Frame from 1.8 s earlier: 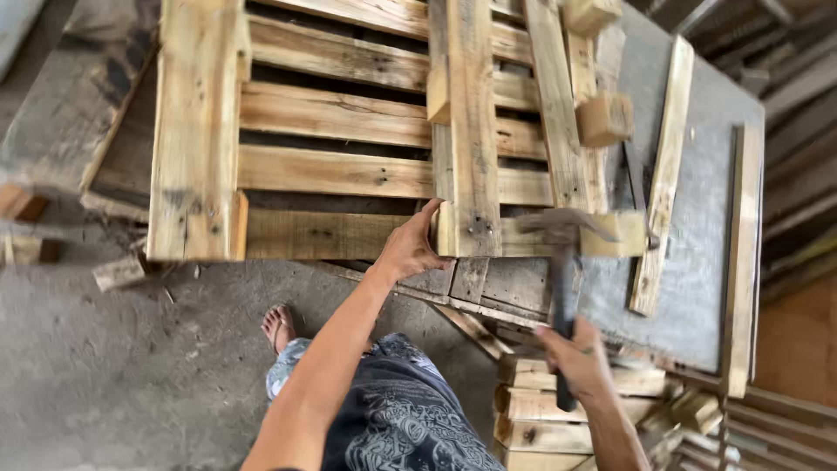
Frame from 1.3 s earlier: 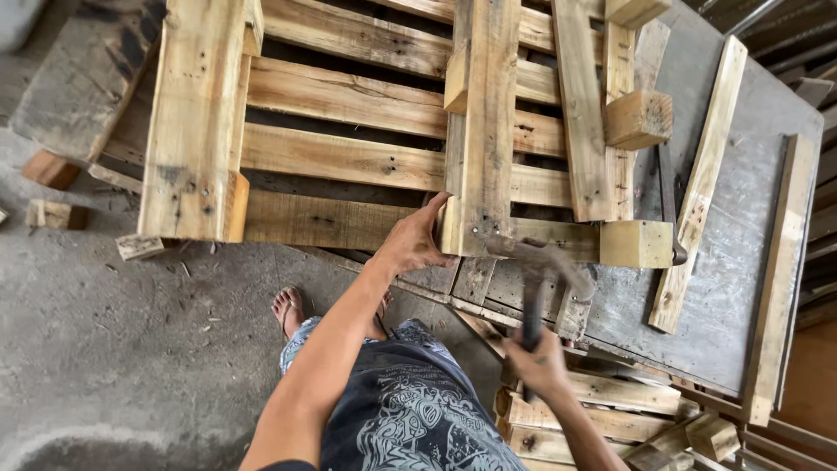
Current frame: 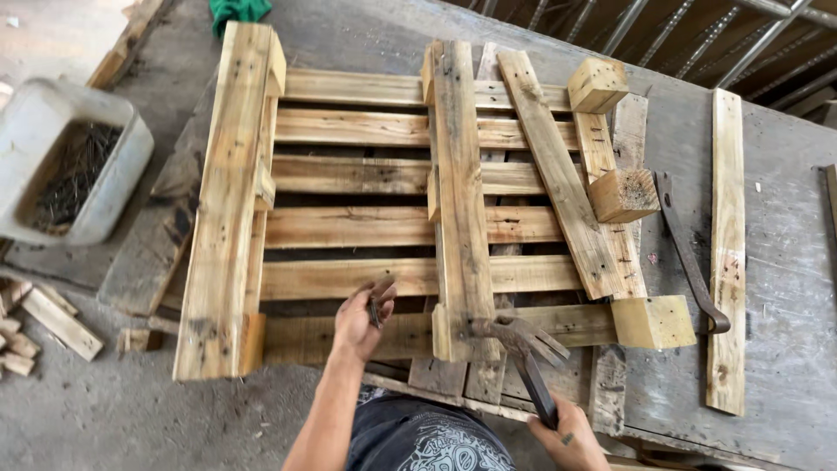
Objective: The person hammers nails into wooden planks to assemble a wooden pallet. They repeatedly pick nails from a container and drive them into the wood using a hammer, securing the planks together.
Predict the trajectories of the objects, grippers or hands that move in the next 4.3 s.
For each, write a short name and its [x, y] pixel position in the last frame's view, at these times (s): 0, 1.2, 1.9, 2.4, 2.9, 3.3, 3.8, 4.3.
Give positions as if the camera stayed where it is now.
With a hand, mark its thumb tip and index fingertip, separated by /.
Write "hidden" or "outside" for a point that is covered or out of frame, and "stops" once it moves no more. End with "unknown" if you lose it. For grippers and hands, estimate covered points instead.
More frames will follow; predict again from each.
claw hammer: [527, 364] [498, 375] [568, 193] [776, 177] [621, 164] [515, 212] [518, 205] [567, 186]
handful of nails: [375, 307] [424, 190] [455, 184] hidden hidden hidden hidden hidden
left hand: [366, 291]/[373, 281] [425, 180]/[425, 181] [463, 181]/[460, 174] [466, 225]/[418, 198] [470, 242]/[414, 214] [472, 242]/[416, 214] stops
right hand: [531, 419]/[540, 406] [501, 434]/[502, 425] [536, 255]/[546, 242] [660, 211]/[666, 216] [591, 233]/[590, 235] [513, 261]/[518, 236] [518, 244]/[525, 230] [532, 223]/[541, 224]

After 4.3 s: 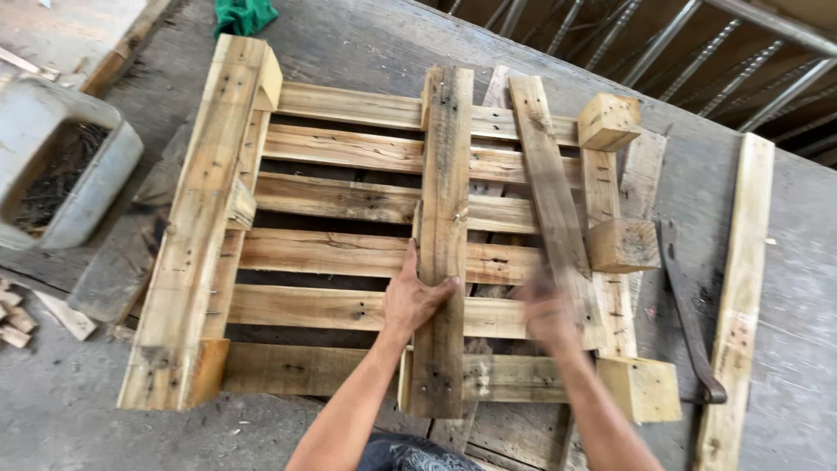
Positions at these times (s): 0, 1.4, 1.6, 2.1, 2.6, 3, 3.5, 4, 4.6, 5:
claw hammer: [556, 242] [514, 269] [499, 281] [497, 281] [500, 278] [578, 221] [492, 238] [774, 313] [722, 257] [659, 222]
handful of nails: hidden [368, 257] [400, 241] [403, 228] [430, 205] [434, 209] [438, 214] hidden hidden hidden
left hand: [459, 284]/[405, 241] [384, 258]/[380, 242] [394, 232]/[394, 214] [405, 224]/[405, 212] [440, 201]/[441, 194] [445, 205]/[444, 194] [445, 209]/[448, 202] [479, 313]/[418, 261] [479, 314]/[421, 266] [475, 314]/[428, 274]
right hand: [515, 277]/[524, 279] [504, 327]/[514, 323] [488, 341]/[494, 333] [479, 338]/[490, 338] [490, 338]/[495, 327] [545, 297]/[545, 301] [495, 286]/[510, 281] [691, 272]/[693, 258] [738, 310]/[761, 287] [600, 266]/[610, 278]

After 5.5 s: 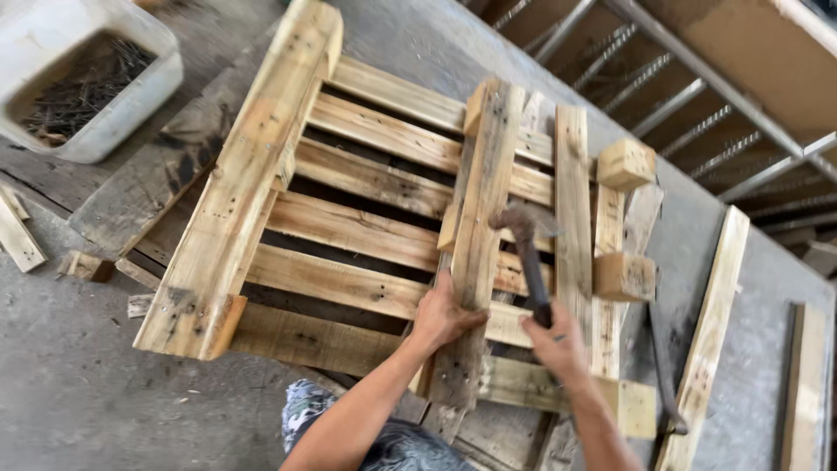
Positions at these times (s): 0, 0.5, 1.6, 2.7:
claw hammer: [530, 262] [518, 267] [631, 375] [593, 450]
wooden pallet: [445, 229] [445, 229] [435, 236] [451, 254]
left hand: [489, 317]/[448, 269] [487, 320]/[443, 267] [462, 308]/[435, 260] [423, 324]/[402, 293]
right hand: [521, 321]/[533, 325] [505, 307]/[516, 308] [592, 399]/[604, 405] outside

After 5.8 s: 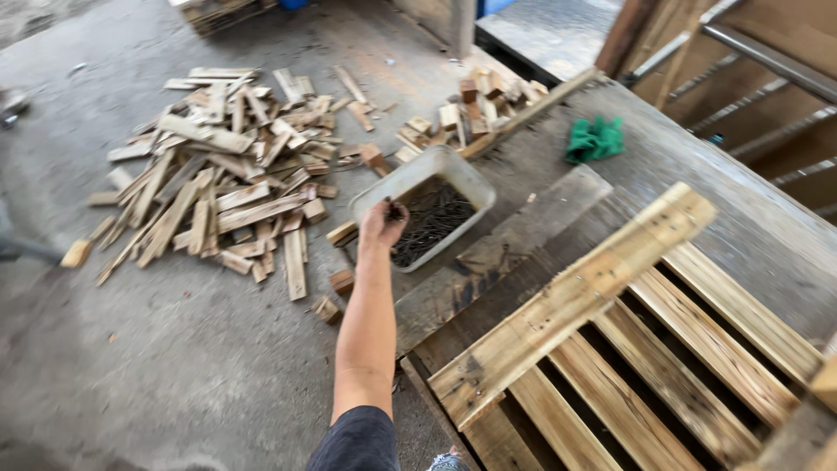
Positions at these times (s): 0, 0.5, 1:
handful of nails: [392, 213] [483, 335] hidden
left hand: [386, 183]/[391, 183] [488, 307]/[495, 325] outside

